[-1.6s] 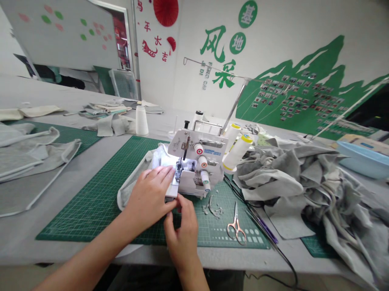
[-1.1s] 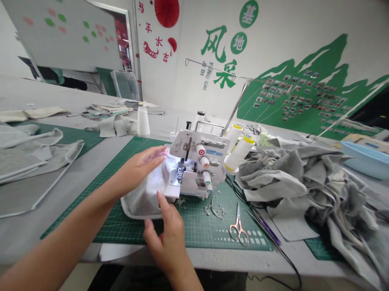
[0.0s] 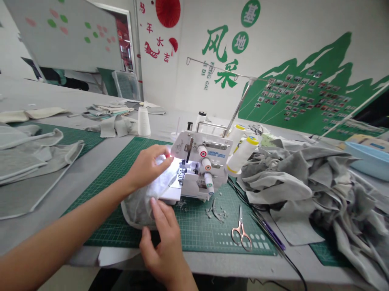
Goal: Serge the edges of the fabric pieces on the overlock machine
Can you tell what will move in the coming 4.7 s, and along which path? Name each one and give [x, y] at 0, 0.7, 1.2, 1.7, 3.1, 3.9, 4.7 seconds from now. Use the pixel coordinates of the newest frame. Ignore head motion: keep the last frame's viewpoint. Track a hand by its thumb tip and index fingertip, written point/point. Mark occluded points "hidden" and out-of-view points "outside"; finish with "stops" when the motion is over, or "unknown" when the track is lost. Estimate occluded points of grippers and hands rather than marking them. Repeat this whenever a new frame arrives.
light gray fabric piece: [145, 199] [147, 210] [157, 211] [156, 211] [154, 205] [156, 196] [155, 208]
left hand: [175, 156]/[173, 158] [175, 187]/[180, 182] [176, 194]/[180, 182] [173, 192]/[178, 182] unknown
right hand: [148, 233]/[150, 200] [162, 247]/[160, 223] [187, 240]/[177, 234] [172, 216]/[175, 191] [171, 214]/[173, 193] [171, 219]/[167, 232] [163, 232]/[160, 250]

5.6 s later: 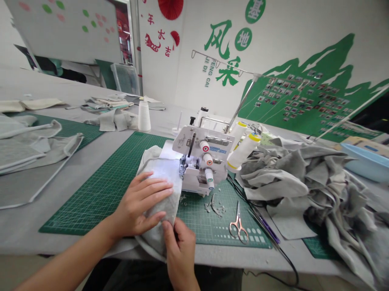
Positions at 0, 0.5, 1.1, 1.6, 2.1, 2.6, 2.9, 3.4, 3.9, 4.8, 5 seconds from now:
light gray fabric piece: [158, 197] [160, 194] [160, 190] [159, 186] [159, 180] [159, 175] [159, 172] [159, 170] [159, 168] [158, 166] [159, 163]
left hand: [163, 211]/[175, 193] [163, 214]/[173, 191] [164, 204]/[172, 186] [163, 214]/[174, 198] [165, 206]/[174, 189] [163, 214]/[174, 201] [160, 213]/[175, 202] [160, 199]/[175, 195] [162, 197]/[176, 191] [166, 198]/[178, 184] [168, 197]/[178, 182]
right hand: [166, 221]/[162, 239] [166, 222]/[163, 239] [164, 221]/[163, 241] [163, 220]/[158, 237] [163, 219]/[154, 235] [169, 211]/[160, 231] [170, 205]/[163, 223] [178, 206]/[180, 193] [180, 204]/[176, 188] [181, 204]/[181, 187] [182, 204]/[181, 189]

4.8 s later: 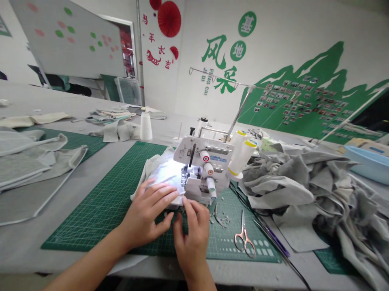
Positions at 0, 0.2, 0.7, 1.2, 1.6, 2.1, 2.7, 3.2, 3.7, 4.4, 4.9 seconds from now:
light gray fabric piece: [160, 176] [161, 174] [161, 171] [159, 169] [159, 167] [161, 172] [161, 174] [162, 174] [162, 174] [158, 174] [150, 190]
left hand: [169, 210]/[180, 195] [170, 209]/[180, 193] [176, 204]/[181, 186] [178, 204]/[181, 183] [171, 190]/[174, 173] [186, 129]/[194, 147] [190, 132]/[196, 143] [189, 132]/[194, 144] [190, 131]/[198, 143] [181, 140]/[182, 147] [174, 188]/[183, 185]
right hand: [183, 215]/[183, 198] [184, 216]/[184, 200] [184, 218]/[184, 201] [185, 217]/[183, 202] [165, 229]/[158, 212] [135, 214]/[144, 181] [139, 218]/[134, 200] [130, 222]/[143, 187] [129, 224]/[141, 189] [127, 228]/[143, 190] [151, 247]/[155, 217]

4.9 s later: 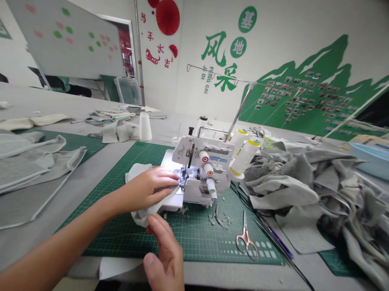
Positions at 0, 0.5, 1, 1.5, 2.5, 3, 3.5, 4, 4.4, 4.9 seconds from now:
light gray fabric piece: [148, 192] [141, 220] [142, 217] [143, 217] [145, 214] [141, 218] [141, 246] stops
left hand: [173, 190]/[182, 187] [173, 207]/[183, 195] [171, 210]/[185, 192] [169, 190]/[172, 173] [175, 154]/[177, 147] [169, 219]/[181, 204] [166, 231]/[181, 205] [161, 241]/[181, 210] stops
right hand: [148, 253]/[153, 222] [181, 235]/[175, 228] [180, 207]/[185, 191] [177, 207]/[183, 189] [175, 207]/[182, 190] [162, 228]/[165, 225] [175, 254]/[174, 247] [182, 218]/[179, 216] [172, 219]/[177, 227] [179, 225]/[180, 244]

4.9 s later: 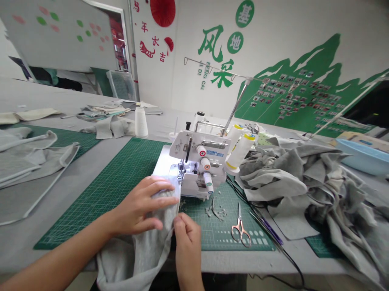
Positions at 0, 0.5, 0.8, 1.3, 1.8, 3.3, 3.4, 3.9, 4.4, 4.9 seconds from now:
light gray fabric piece: [141, 238] [140, 239] [140, 238] [138, 237] [142, 224] [144, 215] [144, 212] stops
left hand: [162, 232]/[179, 202] [162, 230]/[179, 201] [163, 229]/[179, 199] [163, 222]/[179, 190] [170, 231]/[181, 204] [173, 216]/[181, 196] [173, 222]/[181, 200] [174, 228]/[183, 202] [136, 219]/[135, 212] [112, 200]/[108, 187]
right hand: [177, 217]/[178, 235] [172, 222]/[172, 224] [174, 222]/[170, 224] [170, 228]/[161, 229] [172, 227]/[166, 217] [170, 227]/[165, 215] [169, 229]/[167, 213] [164, 227]/[165, 207] [165, 218]/[170, 221] [168, 236]/[165, 238]

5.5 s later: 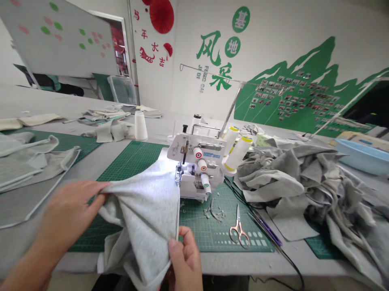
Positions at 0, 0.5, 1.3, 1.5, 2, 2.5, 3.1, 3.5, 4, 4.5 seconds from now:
light gray fabric piece: [145, 217] [143, 216] [143, 213] [143, 213] [144, 213] [144, 211] [143, 208] [144, 207] [145, 204] [145, 202]
left hand: [108, 193]/[112, 188] [159, 220]/[174, 202] [163, 221]/[177, 204] [163, 221]/[176, 204] [163, 220]/[177, 202] [161, 218]/[178, 198] [165, 234]/[177, 206] [171, 225]/[180, 197] [176, 215]/[180, 191] [176, 232]/[177, 200]
right hand: [171, 236]/[168, 238] [160, 240]/[159, 243] [168, 230]/[163, 235] [170, 230]/[167, 233] [172, 233]/[177, 212] [170, 235]/[165, 222] [163, 236]/[163, 241] [169, 231]/[160, 230] [164, 237]/[155, 246] [164, 232]/[159, 229]

